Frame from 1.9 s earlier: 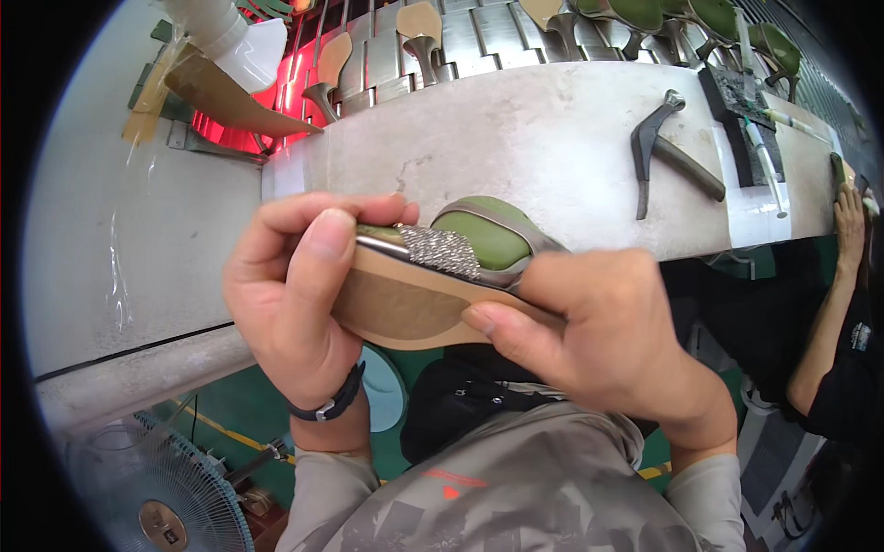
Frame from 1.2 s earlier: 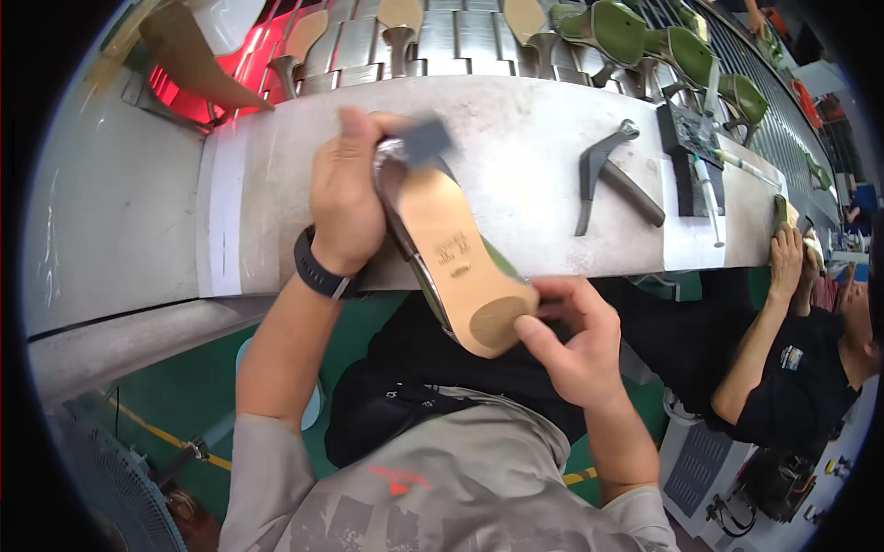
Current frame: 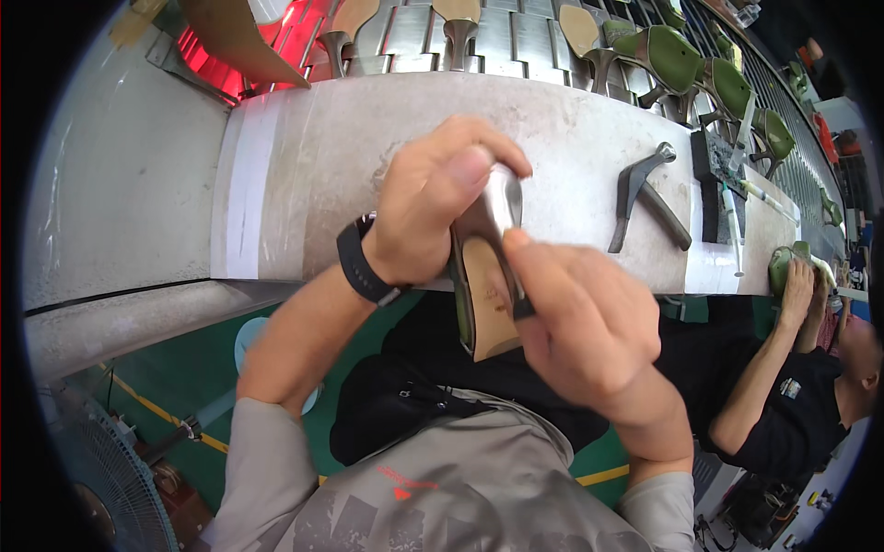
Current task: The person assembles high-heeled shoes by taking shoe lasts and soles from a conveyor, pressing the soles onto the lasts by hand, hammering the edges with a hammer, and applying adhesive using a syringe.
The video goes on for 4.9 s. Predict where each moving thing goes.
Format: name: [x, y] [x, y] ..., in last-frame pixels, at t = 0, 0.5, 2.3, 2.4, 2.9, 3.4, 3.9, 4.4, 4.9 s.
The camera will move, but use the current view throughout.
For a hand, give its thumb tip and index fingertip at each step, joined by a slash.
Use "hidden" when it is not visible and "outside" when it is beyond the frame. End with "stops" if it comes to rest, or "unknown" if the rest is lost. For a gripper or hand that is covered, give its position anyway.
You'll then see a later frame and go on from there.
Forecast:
high-heeled shoe on green last: [486, 262] [514, 214] [477, 167] [466, 200] [472, 199] [474, 196] [487, 188] [491, 174] [524, 188]
left hand: [479, 140]/[520, 168] [524, 79]/[551, 114] [431, 104]/[413, 79] [446, 248]/[408, 162] [472, 236]/[457, 194] [466, 226]/[456, 199] [478, 220]/[458, 192] [489, 202]/[469, 158] [539, 212]/[554, 98]
right hand: [516, 261]/[525, 222] [533, 188]/[546, 201] [504, 212]/[531, 152] [523, 212]/[541, 136] [497, 223]/[502, 150] [500, 210]/[503, 142] [527, 212]/[518, 150] [531, 195]/[513, 130] [651, 199]/[652, 159]

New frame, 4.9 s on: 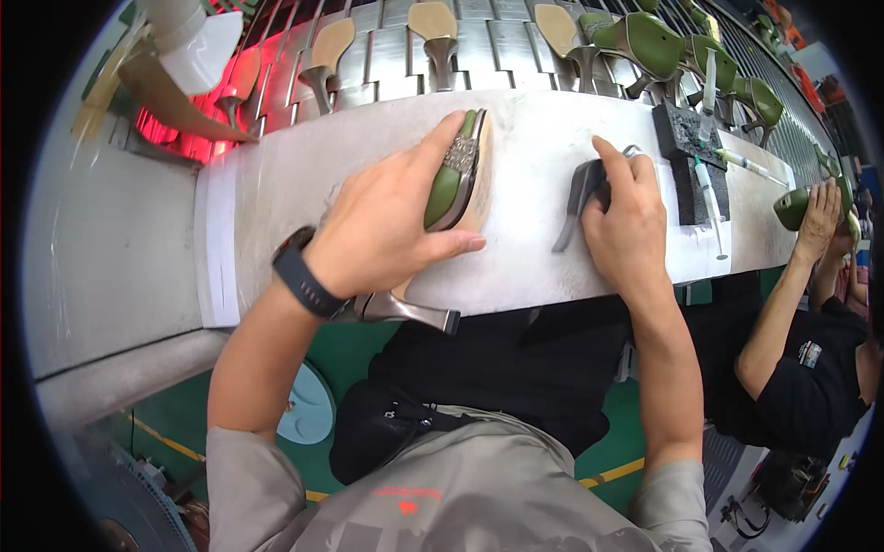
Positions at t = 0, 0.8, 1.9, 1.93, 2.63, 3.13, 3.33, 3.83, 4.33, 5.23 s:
high-heeled shoe on green last: [442, 214] [449, 209] [458, 207] [460, 206] [453, 211] [405, 214] [414, 211] [416, 207] [441, 216] [395, 245]
cobbler's hammer: [591, 186] [577, 166] [555, 96] [556, 93] [524, 242] [490, 314] [468, 326] [430, 359] [561, 171] [622, 459]
left hand: [466, 235]/[458, 112] [455, 255]/[458, 121] [449, 264]/[444, 120] [449, 264]/[444, 121] [441, 261]/[441, 122] [423, 243]/[424, 125] [426, 216]/[421, 164] [430, 212]/[426, 163] [461, 227]/[435, 161] [505, 274]/[515, 143]
right hand: [604, 193]/[598, 148] [525, 180]/[517, 156] [522, 87]/[509, 94] [521, 83]/[508, 91] [480, 240]/[473, 196] [447, 287]/[450, 245] [446, 295]/[443, 255] [405, 317]/[396, 274] [496, 158]/[495, 143] [522, 527]/[573, 368]

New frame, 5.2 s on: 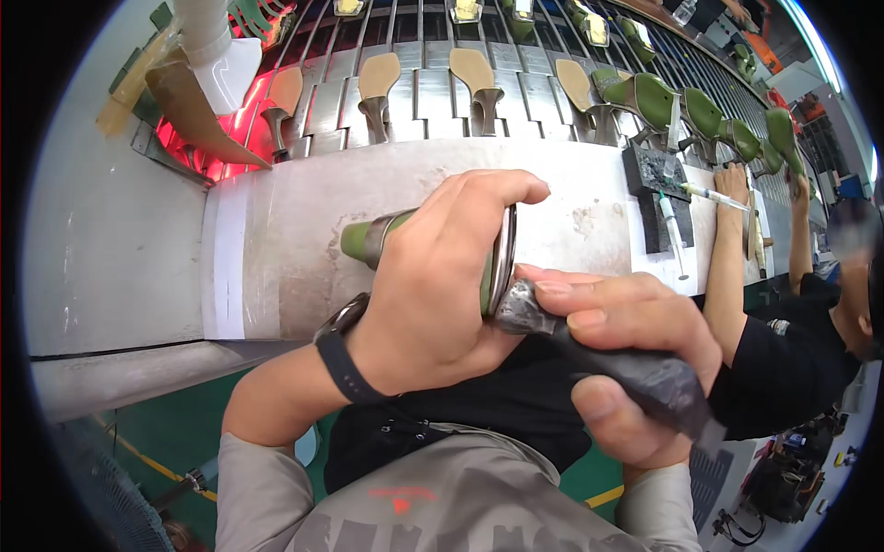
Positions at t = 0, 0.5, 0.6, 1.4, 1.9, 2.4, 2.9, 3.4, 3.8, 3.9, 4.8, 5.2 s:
high-heeled shoe on green last: [449, 255] [420, 272] [417, 288] [383, 258] [383, 257] [386, 259] [387, 253] [395, 262] [387, 260] [387, 260] [400, 257] [402, 262]
cobbler's hammer: [628, 370] [643, 309] [631, 336] [541, 357] [512, 318] [506, 421] [515, 347] [507, 281] [462, 182] [458, 183] [460, 174] [458, 175]
left hand: [526, 281]/[543, 187] [499, 321]/[541, 242] [498, 344]/[522, 274] [457, 330]/[426, 270] [433, 309]/[426, 278] [456, 323]/[428, 273] [432, 306]/[429, 276] [438, 319]/[433, 294] [431, 319]/[428, 290] [425, 319]/[427, 288] [417, 291]/[388, 188] [418, 305]/[384, 185]
right hand: [574, 427]/[589, 319] [606, 335]/[599, 277] [577, 368]/[565, 315] [498, 364]/[507, 315] [469, 339]/[472, 298] [465, 413]/[460, 384] [477, 362]/[482, 319] [488, 308]/[482, 270] [421, 192]/[421, 200] [424, 180]/[419, 186] [454, 113]/[444, 149] [435, 119]/[432, 158]

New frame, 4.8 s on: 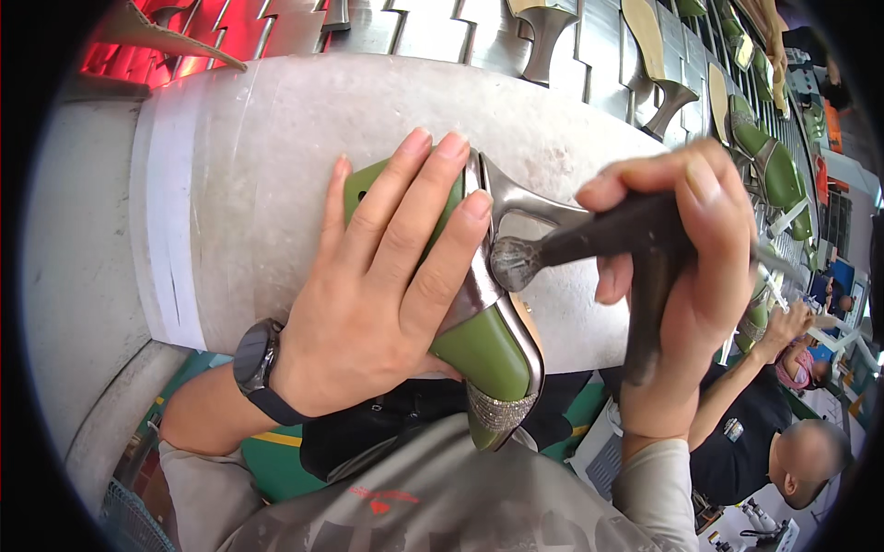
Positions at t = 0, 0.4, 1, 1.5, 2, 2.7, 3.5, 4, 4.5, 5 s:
high-heeled shoe on green last: [470, 297] [470, 302] [496, 303] [526, 471] [510, 434] [519, 450] [517, 460] [537, 456] [525, 440] [524, 430]
cobbler's hammer: [642, 241] [648, 251] [701, 418] [664, 272] stops
left hand: [470, 324]/[484, 180] [464, 336]/[485, 179] [493, 339]/[566, 301] [556, 549]/[554, 344] [545, 465]/[511, 397] [534, 467]/[516, 406] [526, 467]/[515, 411] [541, 472]/[525, 411] [507, 464]/[535, 378] [542, 453]/[569, 337]
right hand: [703, 150]/[628, 171] [697, 166]/[618, 195] [759, 440]/[750, 402] [635, 341]/[656, 304] [505, 460]/[538, 425] [562, 469]/[597, 434] [534, 466]/[574, 465] [541, 475]/[592, 442] [522, 465]/[567, 436] [729, 332]/[731, 300]

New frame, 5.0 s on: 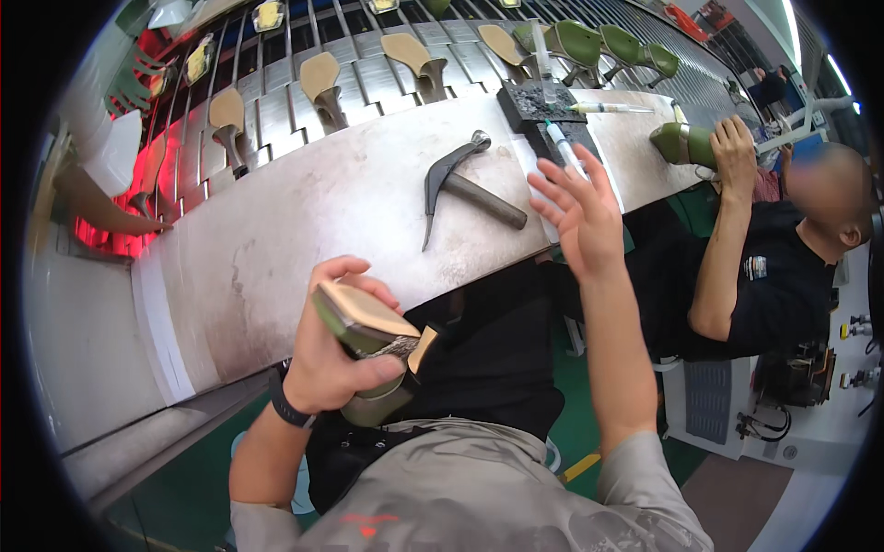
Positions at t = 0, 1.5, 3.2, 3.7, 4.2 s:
high-heeled shoe on green last: [373, 348] [422, 343] [371, 368] [386, 381] [390, 401]
white adhesive syringe with green tip: [565, 152] [481, 393] [574, 137] [574, 137] [504, 267]
left hand: [405, 365]/[365, 262] [439, 369]/[412, 297] [305, 286]/[385, 287] [328, 299]/[396, 309] [398, 349]/[414, 348]
right hand: [572, 169]/[574, 152] [571, 514]/[524, 450] [613, 169]/[587, 160] [543, 280]/[564, 224] [551, 351]/[519, 280]

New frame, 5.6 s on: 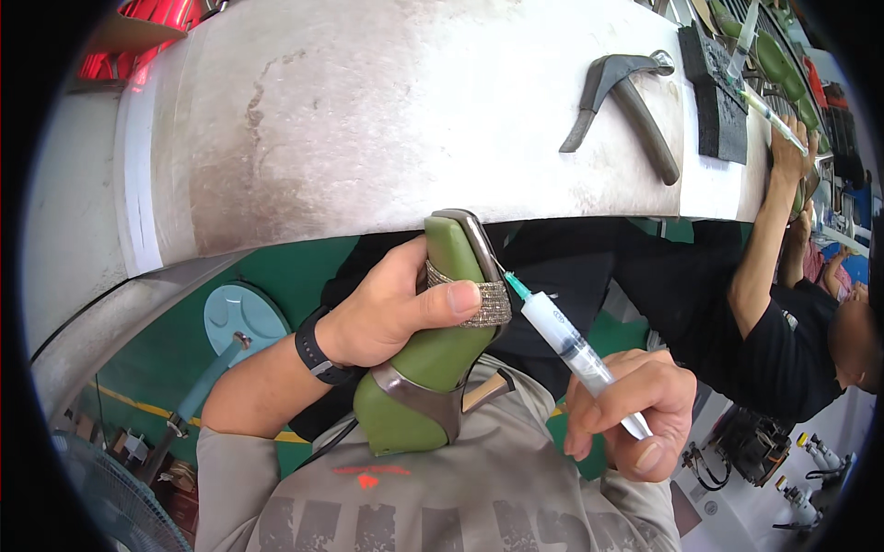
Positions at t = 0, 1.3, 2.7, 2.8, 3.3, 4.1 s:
high-heeled shoe on green last: [439, 342] [430, 369] [429, 353] [432, 354] [427, 361] [125, 180]
white adhesive syringe with green tip: [575, 352] [740, 132] [565, 383] [568, 383] [776, 248] [756, 154]
left hand: [484, 287]/[488, 262] [386, 238]/[488, 253] [414, 263]/[480, 269] [415, 249]/[485, 291] [365, 247]/[469, 267] [63, 248]/[116, 162]
right hand: [636, 458]/[593, 410] [781, 153]/[743, 123] [636, 461]/[585, 427] [637, 461]/[587, 430] [798, 302]/[767, 243] [640, 207]/[630, 188]

